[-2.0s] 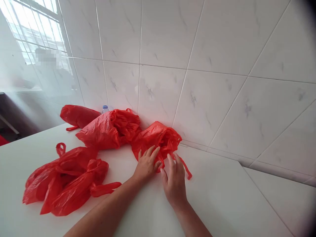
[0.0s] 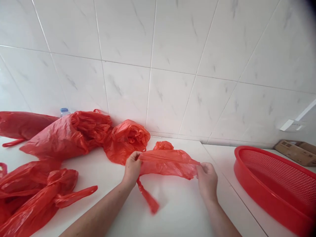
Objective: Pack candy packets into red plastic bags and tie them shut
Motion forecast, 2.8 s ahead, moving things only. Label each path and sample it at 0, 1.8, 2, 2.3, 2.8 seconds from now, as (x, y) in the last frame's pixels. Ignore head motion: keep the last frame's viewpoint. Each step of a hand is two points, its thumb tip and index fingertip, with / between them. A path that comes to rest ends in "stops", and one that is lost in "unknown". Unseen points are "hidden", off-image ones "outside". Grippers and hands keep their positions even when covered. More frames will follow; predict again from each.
red plastic bag: (167, 163) (166, 201) (167, 202) (173, 203) (174, 193)
right hand: (197, 166)/(199, 169) (195, 217)/(179, 192) (194, 196)/(187, 189) (191, 192)/(188, 179) (190, 190)/(189, 184)

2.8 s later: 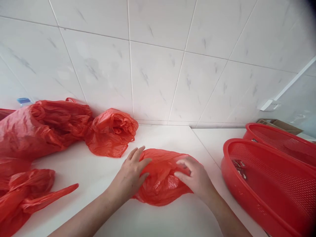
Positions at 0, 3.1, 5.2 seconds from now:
red plastic bag: (162, 178) (169, 189) (171, 194)
handful of red candy packets: (239, 168) (244, 152) (165, 178)
left hand: (144, 171)/(152, 163) (147, 163)/(148, 157) (147, 162)/(148, 158)
right hand: (178, 173)/(176, 167) (239, 156)/(239, 152) unknown

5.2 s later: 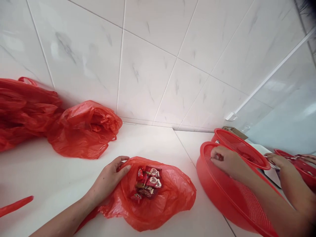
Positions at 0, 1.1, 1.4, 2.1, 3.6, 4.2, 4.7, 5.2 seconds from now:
red plastic bag: (153, 196) (156, 193) (155, 194) (154, 205) (151, 163) (139, 182) (152, 181) (145, 185)
left hand: (131, 164)/(131, 160) (130, 164)/(131, 159) (131, 164)/(131, 159) (116, 167)/(122, 162) (121, 136)/(124, 136) (126, 159)/(132, 157) (153, 185)/(154, 168) (140, 154)/(135, 159)

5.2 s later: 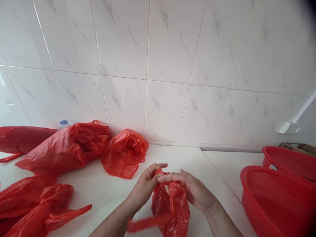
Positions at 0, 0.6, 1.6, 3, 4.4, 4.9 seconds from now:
red plastic bag: (170, 207) (173, 209) (171, 210) (22, 199) stops
left hand: (165, 176)/(161, 180) (169, 181)/(164, 184) outside/(150, 236) (106, 184)/(111, 166) (127, 155)/(126, 151) (133, 158)/(133, 153)
right hand: (180, 170)/(162, 180) (171, 177)/(169, 177) (182, 169)/(180, 167) (155, 175)/(154, 170) unknown

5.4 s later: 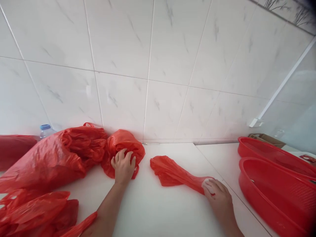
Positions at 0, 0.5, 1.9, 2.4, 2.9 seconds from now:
red plastic bag: (175, 174) (165, 179) (198, 193) (192, 201) (189, 208)
left hand: (133, 158)/(133, 154) (172, 185)/(173, 169) (177, 210)/(173, 195) (158, 195)/(166, 189) (164, 222)/(173, 198)
right hand: (205, 187)/(205, 184) (183, 194)/(176, 198) unknown

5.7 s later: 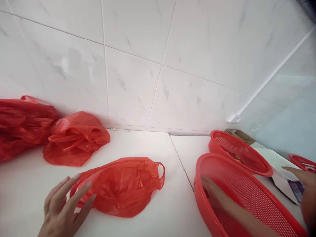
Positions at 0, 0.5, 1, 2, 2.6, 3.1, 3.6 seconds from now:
red plastic bag: (121, 186) (121, 186) (116, 192) (117, 188) (124, 185) (123, 186) (122, 187)
handful of red candy packets: hidden hidden (176, 193) (124, 184) stops
left hand: (90, 194)/(89, 184) (81, 185)/(72, 171) (86, 186)/(79, 172) (82, 189)/(91, 172) (84, 189)/(93, 172) (85, 191)/(94, 174) (84, 192)/(94, 171)

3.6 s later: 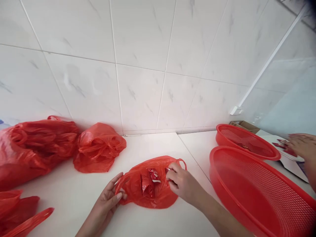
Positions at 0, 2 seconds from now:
left hand: (121, 190)/(121, 174) (138, 167)/(139, 168)
right hand: (178, 179)/(174, 184) (160, 159)/(155, 157)

